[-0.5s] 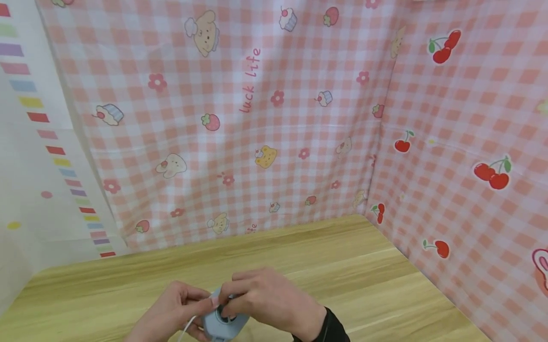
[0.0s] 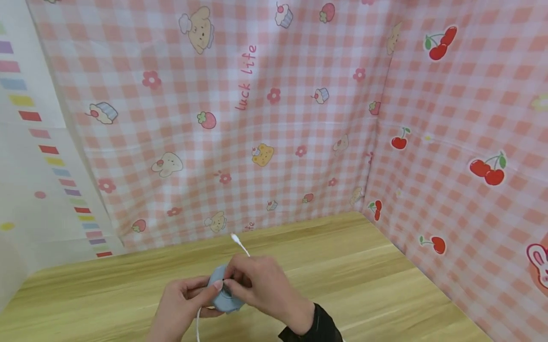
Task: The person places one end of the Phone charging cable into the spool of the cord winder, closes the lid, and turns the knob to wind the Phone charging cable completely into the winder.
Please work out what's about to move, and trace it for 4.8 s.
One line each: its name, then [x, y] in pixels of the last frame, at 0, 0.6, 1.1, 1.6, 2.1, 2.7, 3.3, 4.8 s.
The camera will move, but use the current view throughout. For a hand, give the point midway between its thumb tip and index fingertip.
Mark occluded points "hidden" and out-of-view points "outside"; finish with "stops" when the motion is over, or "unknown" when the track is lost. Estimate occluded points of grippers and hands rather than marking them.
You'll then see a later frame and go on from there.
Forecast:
blue hexagonal cord winder: [225, 289] [227, 290] [228, 300] [227, 289] [224, 288] [225, 281] [220, 276] [233, 299]
white phone charging cable: [242, 247] [249, 249] hidden hidden hidden [257, 256] [246, 259] hidden
left hand: [223, 273] [226, 276] [226, 282] [224, 273] [221, 272] [224, 268] [212, 265] [234, 300]
right hand: [228, 278] [228, 277] [231, 291] [229, 268] [226, 287] [230, 266] [230, 258] [235, 295]

